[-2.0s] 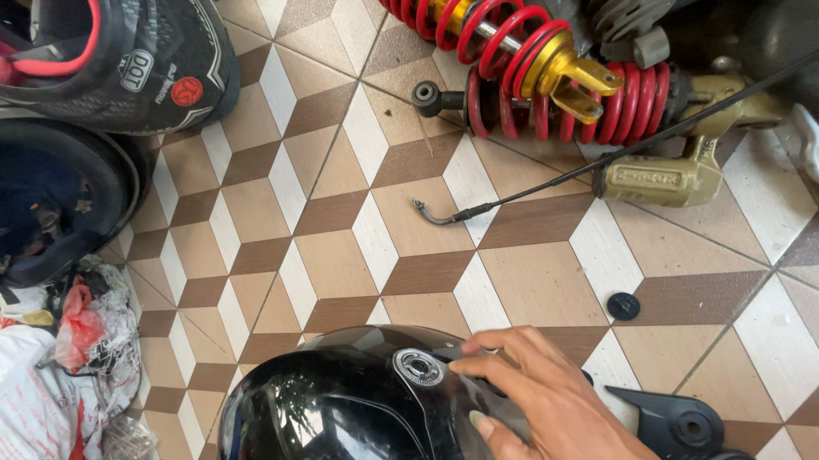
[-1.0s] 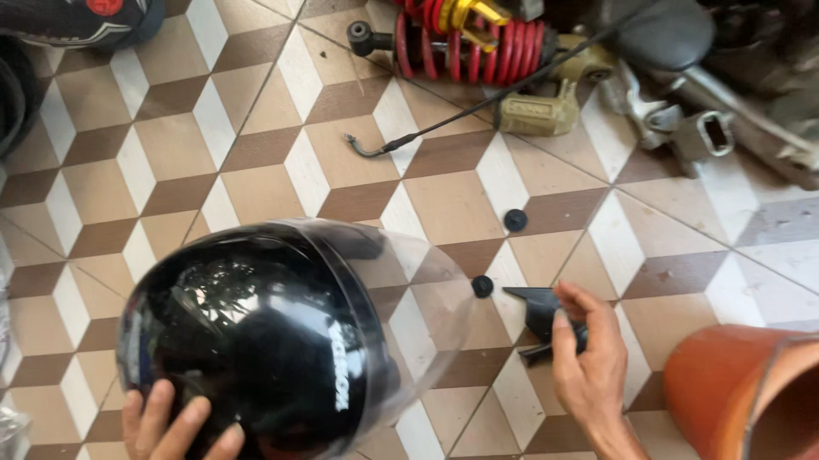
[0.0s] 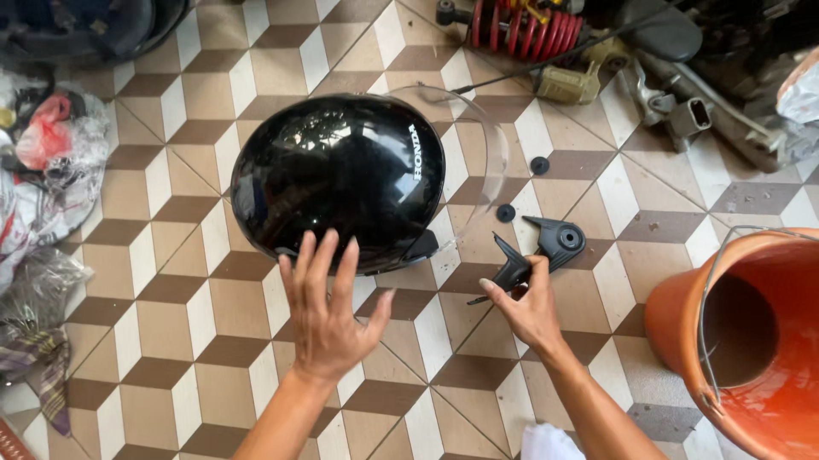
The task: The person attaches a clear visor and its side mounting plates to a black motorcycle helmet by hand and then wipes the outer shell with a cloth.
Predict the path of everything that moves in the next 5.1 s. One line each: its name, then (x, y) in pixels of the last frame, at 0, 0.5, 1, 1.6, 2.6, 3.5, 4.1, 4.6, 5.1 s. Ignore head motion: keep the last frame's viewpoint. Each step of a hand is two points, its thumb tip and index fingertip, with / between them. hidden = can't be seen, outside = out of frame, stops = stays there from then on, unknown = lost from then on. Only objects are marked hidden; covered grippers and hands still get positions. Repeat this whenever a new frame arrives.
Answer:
clear helmet visor: (473, 153) (473, 153) (473, 153) (473, 153) (547, 121) (542, 202) (525, 143) (490, 140) (500, 160)
black forked visor side plate: (509, 272) (491, 297) (493, 241) (489, 245) (487, 215) (446, 317) (374, 314) (356, 319) (343, 303)
left hand: (389, 290)/(355, 245) (390, 300)/(378, 264) (484, 262)/(434, 218) (490, 252)/(446, 213) (476, 228)/(474, 208) (434, 316)/(428, 306) (361, 327)/(359, 326) (393, 301)/(317, 280) (400, 280)/(300, 267)
right hand: (486, 285)/(518, 268) (510, 301)/(495, 295) (518, 235)/(516, 220) (491, 267)/(481, 253) (527, 192)/(515, 185) (569, 279)/(561, 250) (594, 179)/(573, 201) (569, 162)/(555, 191) (532, 144)/(505, 141)

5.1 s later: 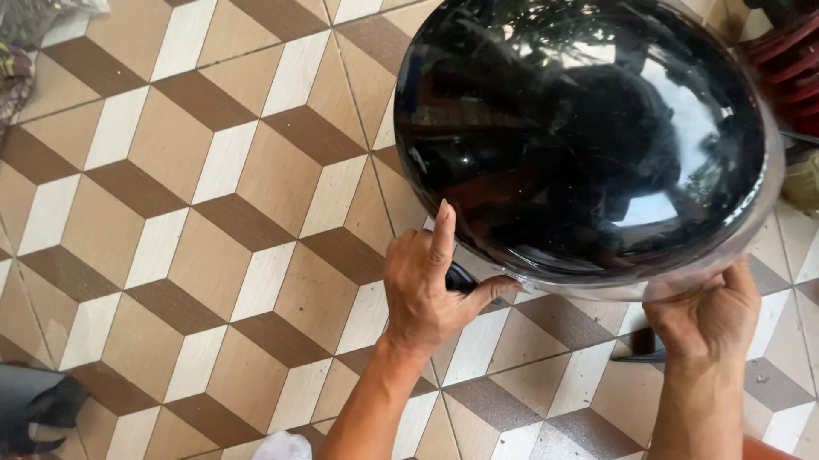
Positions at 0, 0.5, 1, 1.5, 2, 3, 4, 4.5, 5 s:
black Honda motorcycle helmet: (578, 134) (578, 134) (578, 134) (578, 134) (578, 134) (570, 116) (530, 146) (521, 135) (631, 56)
clear helmet visor: (736, 236) (739, 238) (750, 219) (757, 220) (772, 222) (757, 211) (581, 290) (574, 297) (772, 210)
black forked visor side plate: (459, 277) (462, 294) (511, 321) (538, 300) (546, 301) (547, 278) (556, 285) (533, 280) (551, 225)
left hand: (525, 287)/(448, 205) (520, 303)/(434, 218) (504, 323)/(495, 281) (522, 308)/(496, 292) (525, 295)/(487, 278) (512, 277)/(446, 236) (508, 300)/(471, 220) (485, 282)/(466, 217) (506, 214)/(448, 199)
right hand: (737, 235)/(710, 212) (746, 216)/(714, 192) (755, 210)/(719, 188) (737, 213)/(700, 195) (736, 226)/(714, 209) (781, 208)/(687, 155) (631, 290)/(605, 242) (586, 283)/(573, 229) (618, 272)/(585, 251)

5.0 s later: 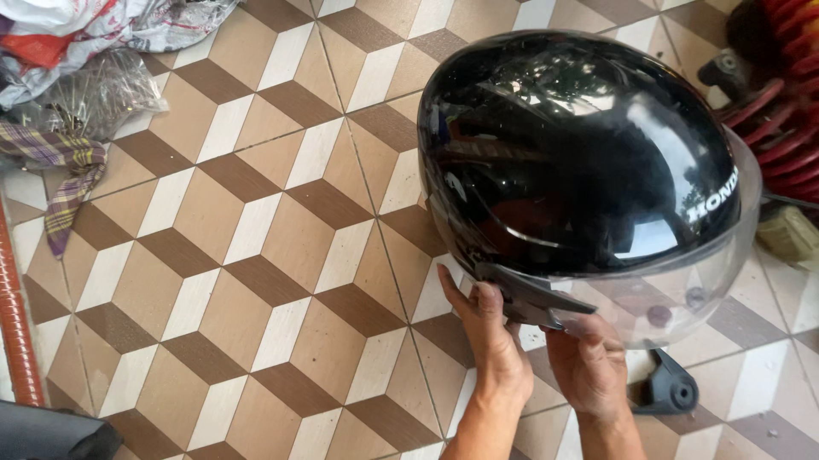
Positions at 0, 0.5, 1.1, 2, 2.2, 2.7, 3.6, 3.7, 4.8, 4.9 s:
black Honda motorcycle helmet: (576, 166) (532, 170) (559, 179) (621, 173) (593, 202) (592, 251) (520, 356) (527, 354) (538, 345) (540, 342)
clear helmet visor: (678, 294) (643, 265) (689, 277) (731, 287) (782, 288) (746, 236) (616, 282) (615, 286) (613, 277) (611, 275)
black forked visor side plate: (531, 298) (562, 272) (610, 268) (454, 288) (447, 197) (423, 280) hidden hidden hidden hidden
left hand: (488, 293)/(444, 274) (531, 293)/(437, 257) (587, 275)/(460, 227) (426, 200)/(454, 243) (518, 132)/(467, 120) (488, 225)/(459, 179) (439, 428)/(395, 291) outside/(466, 292) (509, 452)/(513, 333) (511, 451)/(513, 332)
right hand: (594, 339)/(564, 319) (638, 324)/(625, 309) (682, 342)/(668, 320) (747, 342)/(736, 312) (809, 343)/(806, 314) (774, 291)/(730, 265) (650, 327)/(609, 318) (649, 331)/(615, 324) (725, 318)/(686, 296) (726, 310)/(686, 304)

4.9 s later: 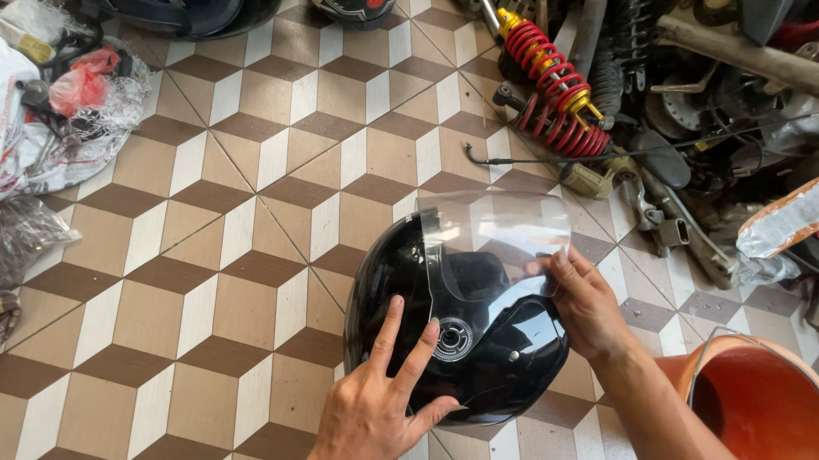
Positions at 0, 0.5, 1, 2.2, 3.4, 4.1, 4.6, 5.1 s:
clear helmet visor: (490, 253) (474, 251) (472, 250) (466, 243) (459, 244) (466, 234) (460, 226) (454, 227)
black forked visor side plate: hidden hidden hidden hidden (473, 420) (479, 307) (462, 304) (459, 306)
left hand: (456, 409)/(430, 323) (459, 409)/(436, 326) (462, 400)/(433, 319) (462, 397)/(439, 317) (449, 383)/(435, 309) (457, 384)/(445, 319) (452, 382)/(443, 323) (448, 380)/(422, 319)
right hand: (563, 254)/(541, 257) (547, 235)/(519, 226) (514, 411)/(520, 394) (417, 426)/(421, 413) (522, 403)/(509, 407) (497, 297)/(488, 256) (463, 295)/(443, 257) (455, 303)/(440, 273)

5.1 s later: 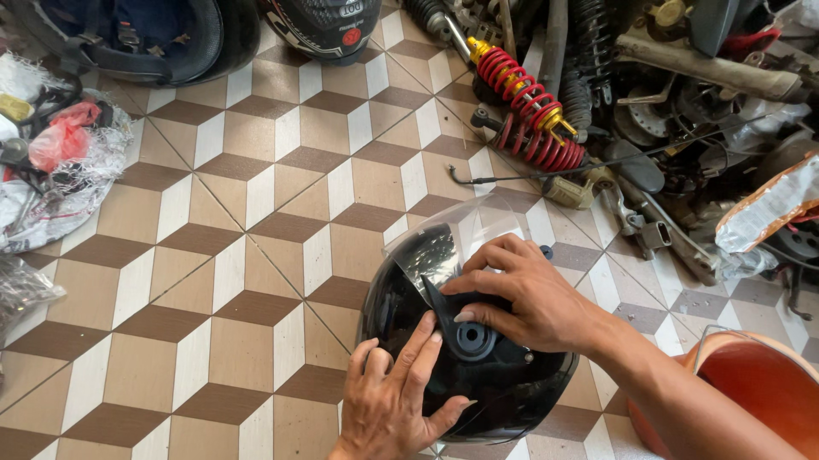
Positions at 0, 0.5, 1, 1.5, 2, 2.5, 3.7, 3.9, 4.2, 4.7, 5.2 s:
clear helmet visor: (454, 245) (457, 246) (467, 250) (464, 248) (480, 259) (496, 276) (522, 282) stops
black forked visor side plate: (467, 322) (469, 324) (477, 324) (472, 322) (475, 322) (465, 331) (483, 324) (480, 332) (474, 327) (418, 318) (438, 324)
left hand: (464, 396)/(432, 338) (470, 402)/(464, 347) (475, 401)/(474, 351) (475, 394)/(473, 346) (474, 393)/(469, 345) (474, 370)/(445, 336) (488, 364)/(456, 316) (489, 365)/(458, 328) (478, 370)/(451, 321) (405, 354)/(385, 305) (426, 363)/(403, 310)
right hand: (464, 319)/(446, 291) (462, 323)/(443, 291) (494, 314)/(503, 251) (503, 303)/(502, 251) (535, 235)/(515, 240) (556, 268)/(533, 271) (588, 299)/(559, 293) (587, 298)/(556, 291) (588, 304)/(560, 304) (585, 304)/(562, 298) (584, 299)/(563, 295)

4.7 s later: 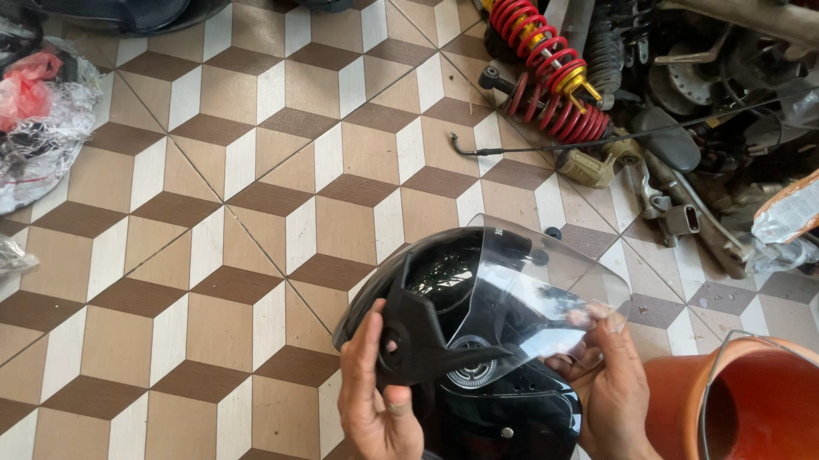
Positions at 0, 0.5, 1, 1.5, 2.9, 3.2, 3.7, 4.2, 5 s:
black Honda motorcycle helmet: (461, 351) (461, 351) (459, 351) (457, 353) (467, 346) (472, 346) (457, 362) (457, 368) (465, 367)
clear helmet visor: (537, 291) (544, 295) (549, 294) (550, 295) (555, 313) (557, 316) (541, 322) stops
black forked visor side plate: (416, 339) (439, 348) (476, 358) (479, 352) (484, 358) (478, 363) (336, 308) (338, 321) (349, 323)
left hand: (395, 387)/(378, 317) (420, 399)/(398, 326) (476, 410)/(444, 342) (482, 394)/(447, 340) (483, 394)/(459, 336) (493, 415)/(452, 342) (284, 343)/(348, 315) (279, 349)/(353, 326) (304, 351)/(358, 323)
right hand: (614, 323)/(586, 310) (614, 317)/(589, 309) (611, 316)/(592, 308) (612, 317)/(593, 308) (602, 364)/(586, 334) (566, 376)/(580, 342) (544, 373)/(559, 342) stops

